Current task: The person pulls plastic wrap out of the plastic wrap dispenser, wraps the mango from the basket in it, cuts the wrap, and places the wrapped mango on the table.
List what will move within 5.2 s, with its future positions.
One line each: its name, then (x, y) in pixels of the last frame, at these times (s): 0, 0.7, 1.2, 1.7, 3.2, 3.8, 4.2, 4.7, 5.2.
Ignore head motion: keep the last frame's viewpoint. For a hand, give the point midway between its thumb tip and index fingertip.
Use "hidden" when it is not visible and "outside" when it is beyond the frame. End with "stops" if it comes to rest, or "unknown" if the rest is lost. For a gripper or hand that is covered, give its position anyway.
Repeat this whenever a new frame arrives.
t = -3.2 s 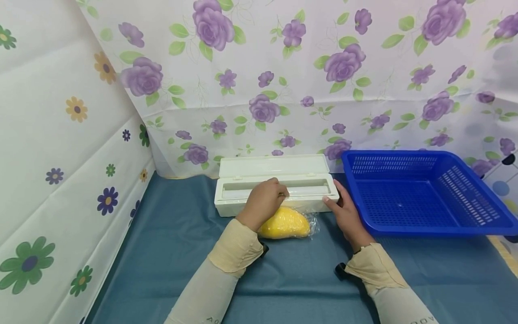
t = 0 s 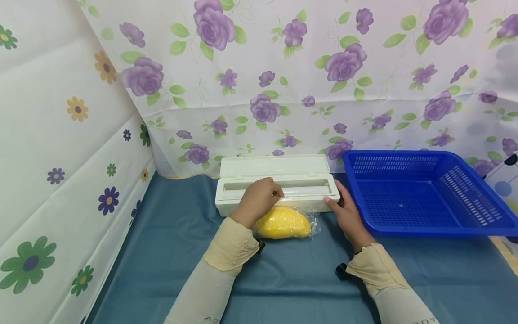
left hand: (278, 197) (277, 197) (275, 196) (273, 196) (270, 196) stops

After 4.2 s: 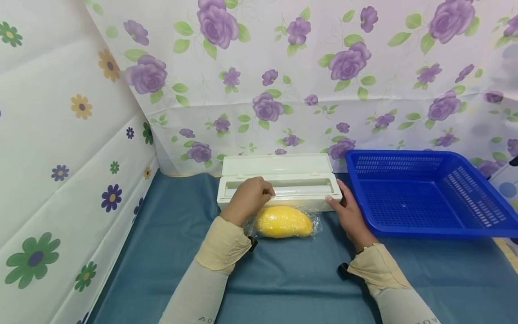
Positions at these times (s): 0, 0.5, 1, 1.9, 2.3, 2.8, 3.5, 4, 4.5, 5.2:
left hand: (269, 195) (269, 195) (269, 196) (268, 196) (266, 196) (265, 197) (261, 195) (260, 195) stops

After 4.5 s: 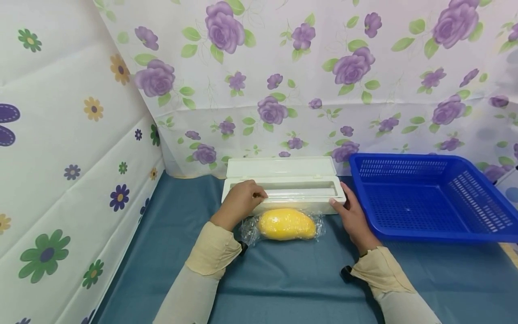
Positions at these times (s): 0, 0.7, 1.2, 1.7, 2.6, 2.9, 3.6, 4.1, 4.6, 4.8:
left hand: (263, 197) (261, 198) (259, 198) (257, 198) (255, 198) (254, 198) (252, 199) stops

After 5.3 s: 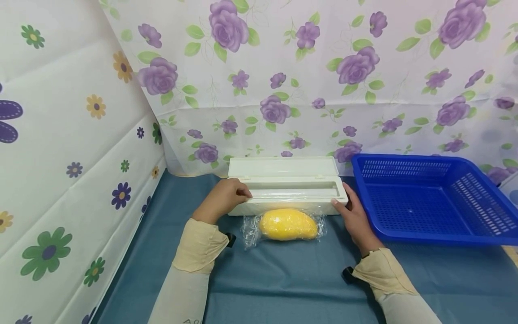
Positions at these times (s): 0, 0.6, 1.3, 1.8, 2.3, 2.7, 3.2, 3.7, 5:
left hand: (247, 198) (244, 197) (241, 198) (242, 199) (241, 200) (240, 199) (239, 199) stops

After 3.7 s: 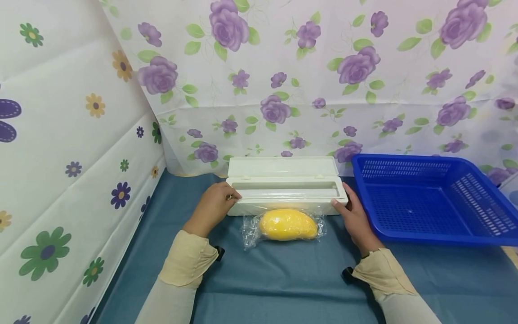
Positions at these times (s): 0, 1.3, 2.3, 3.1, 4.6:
left hand: (237, 199) (234, 199) (231, 199) (230, 197) (278, 223)

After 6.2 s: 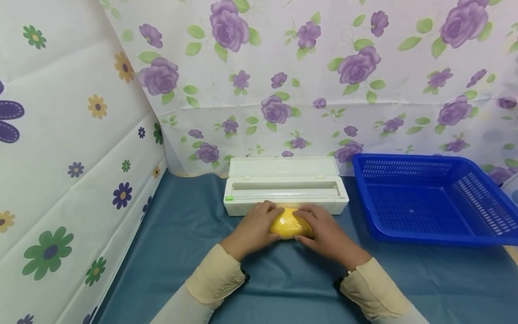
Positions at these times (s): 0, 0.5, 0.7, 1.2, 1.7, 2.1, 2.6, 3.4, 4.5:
yellow mango in plastic wrap: (289, 223) (289, 223) (289, 222) (289, 219) (290, 227) (289, 235) (288, 238) (288, 234) (290, 231)
left hand: (279, 221) (280, 220) (278, 219) (277, 218) (276, 222) (276, 226) (274, 223) (289, 214) (286, 228)

